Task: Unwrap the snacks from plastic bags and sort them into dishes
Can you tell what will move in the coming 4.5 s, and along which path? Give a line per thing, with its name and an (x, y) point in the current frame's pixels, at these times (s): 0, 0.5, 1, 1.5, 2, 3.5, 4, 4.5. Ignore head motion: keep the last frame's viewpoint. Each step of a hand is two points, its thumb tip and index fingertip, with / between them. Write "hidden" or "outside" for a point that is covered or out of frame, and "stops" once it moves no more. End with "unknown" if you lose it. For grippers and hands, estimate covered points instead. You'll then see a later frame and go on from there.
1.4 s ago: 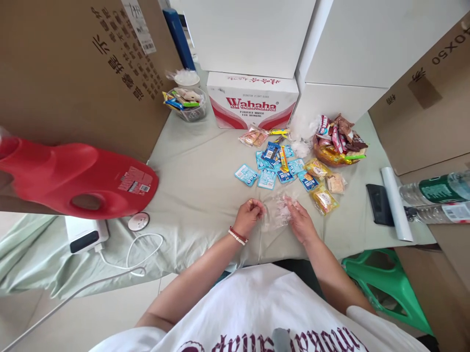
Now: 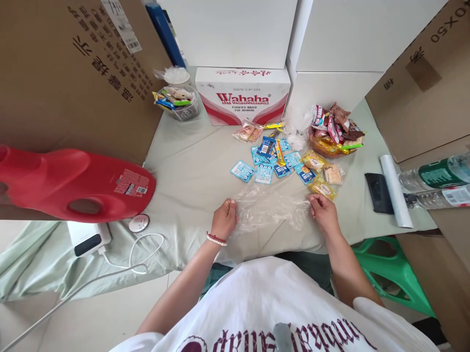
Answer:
clear plastic wrap sheet: (270, 208) (272, 219) (278, 215) (277, 220) (284, 219) (277, 223) (279, 219) (280, 216)
left hand: (236, 200)/(235, 210) (233, 216)/(234, 220) (245, 224)/(263, 214) (257, 225)/(261, 203) (261, 224)/(260, 201) (262, 216)/(259, 196) stops
right hand: (309, 196)/(309, 199) (305, 207)/(312, 195) (301, 193)/(305, 181) (306, 219)/(308, 215) (324, 216)/(324, 215) (298, 194)/(293, 196) (245, 133)/(240, 131) (239, 128)/(247, 129)

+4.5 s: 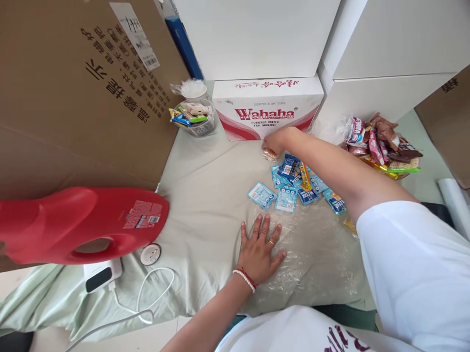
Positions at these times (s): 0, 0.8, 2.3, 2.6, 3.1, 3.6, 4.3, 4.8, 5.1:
clear plastic wrap sheet: (308, 256) (292, 260) (293, 264) (302, 267) (300, 255) (299, 245) (304, 238) (290, 233) (293, 234)
pink snack packets: (269, 154) (296, 230) (297, 244) (304, 246) (304, 246) (304, 246) (305, 242) (290, 233) (291, 235)
left hand: (284, 254)/(281, 226) (286, 250)/(276, 221) (268, 247)/(268, 226) (261, 292)/(277, 269) (261, 241)/(267, 225) (274, 258)/(276, 247) (281, 257)/(292, 239) (277, 239)/(287, 234) (261, 218)/(266, 200)
right hand: (257, 144)/(266, 144) (302, 241)/(293, 220) (302, 253)/(293, 230) (335, 304)/(327, 280) (340, 264)/(331, 261) (329, 237)/(323, 234) (295, 214)/(293, 206) (296, 246)/(283, 234) (294, 247)/(281, 238)

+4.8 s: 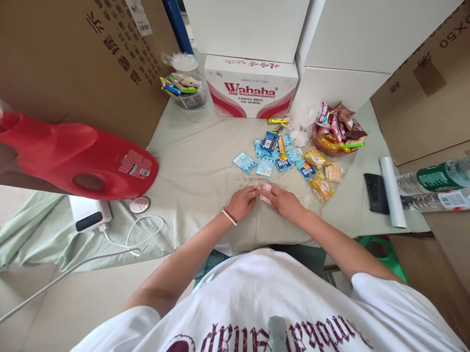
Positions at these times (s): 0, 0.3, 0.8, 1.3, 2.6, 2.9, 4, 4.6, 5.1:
clear plastic wrap sheet: (266, 192) (267, 192) (266, 192) (277, 191) (281, 180) (357, 193) hidden (341, 188) (341, 188)
pink snack packets: (265, 192) (266, 192) (268, 192) (276, 192) (281, 180) (356, 193) hidden (341, 188) (341, 188)
clear plastic wrap sheet: (299, 137) (299, 137) (299, 137) (299, 137) (299, 137) (299, 137) (296, 132) (309, 159) (284, 194)
left hand: (254, 197)/(263, 194) (242, 179)/(247, 165) (241, 184)/(241, 182) (274, 199)/(277, 195) (230, 222)/(236, 215) (234, 222)/(238, 213) (215, 222)/(220, 217) (248, 188)/(255, 198) (265, 182)/(261, 187)
right hand: (269, 199)/(260, 193) (268, 201)/(258, 196) (266, 203)/(262, 202) (277, 211)/(266, 211) (286, 182)/(279, 174) (368, 189)/(366, 182) (295, 110)/(300, 99) (314, 166)/(310, 168) (280, 213)/(273, 212)

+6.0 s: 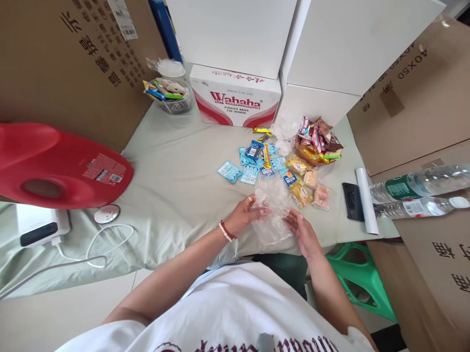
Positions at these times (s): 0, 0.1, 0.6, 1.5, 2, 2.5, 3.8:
clear plastic wrap sheet: (271, 210) (268, 209) (249, 209) (251, 214) (248, 219) (248, 224) (253, 218)
left hand: (266, 212)/(259, 204) (263, 214)/(256, 206) (233, 197)/(221, 195) (219, 208)/(224, 209) (204, 206)/(214, 196) (234, 217)/(237, 198) (233, 215)/(235, 196)
right hand: (299, 213)/(288, 209) (276, 207)/(273, 204) (274, 198)/(275, 200) (285, 216)/(273, 219) (306, 221)/(293, 220) (272, 211)/(268, 203) (263, 131)/(262, 127)

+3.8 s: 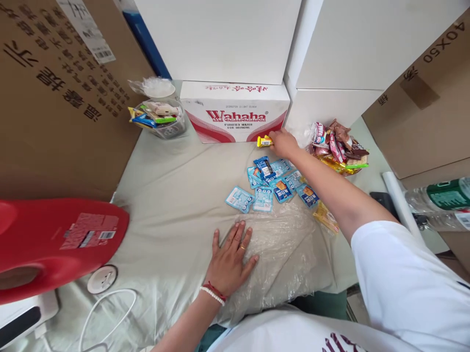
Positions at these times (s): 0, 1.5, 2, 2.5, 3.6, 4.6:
clear plastic wrap sheet: (278, 257) (272, 258) (273, 259) (272, 256) (275, 252) (273, 270)
bunch of yellow snack bars: (266, 142) (346, 150) (332, 163) (334, 180) (260, 251) (272, 261)
left hand: (254, 257)/(252, 231) (249, 263)/(245, 238) (251, 262)/(247, 238) (254, 263)/(245, 235) (254, 267)/(243, 236) (238, 303)/(250, 278)
right hand: (272, 147)/(270, 142) (342, 136)/(335, 139) (317, 174)/(321, 173) (327, 193)/(329, 191) (269, 263)/(262, 241) (313, 266)/(303, 262)

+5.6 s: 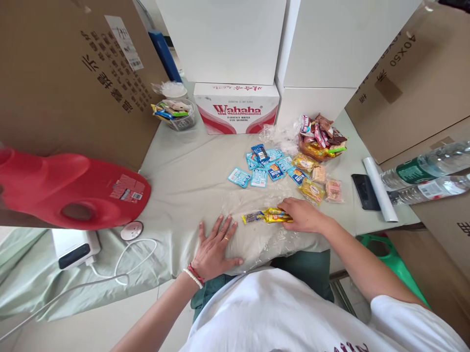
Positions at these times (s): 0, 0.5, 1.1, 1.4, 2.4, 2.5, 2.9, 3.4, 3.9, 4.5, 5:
clear plastic wrap sheet: (258, 231) (260, 233) (255, 234) (258, 228) (249, 218) (251, 218) (262, 212) (251, 213) (239, 213) (318, 207) (324, 207)
bunch of yellow snack bars: (267, 215) (247, 218) (259, 223) (259, 223) (246, 220) (247, 220) (253, 211) (251, 214) (239, 213) (318, 207) (324, 207)
left hand: (241, 261)/(237, 225) (240, 259)/(235, 221) (222, 267)/(239, 246) (228, 250)/(235, 245) (225, 215)/(226, 214) (222, 216)/(226, 214) (255, 226)/(258, 212) (254, 230)/(258, 214) (218, 247)/(227, 239) (226, 238)/(233, 232) (232, 230)/(238, 223)
right hand: (283, 223)/(279, 213) (257, 222)/(253, 216) (288, 265)/(277, 240) (289, 237)/(283, 239) (262, 226)/(250, 225) (262, 229)/(247, 226) (267, 225)/(256, 223) (262, 208)/(260, 210) (249, 220)/(243, 213) (328, 209)/(326, 202) (335, 199)/(333, 198)

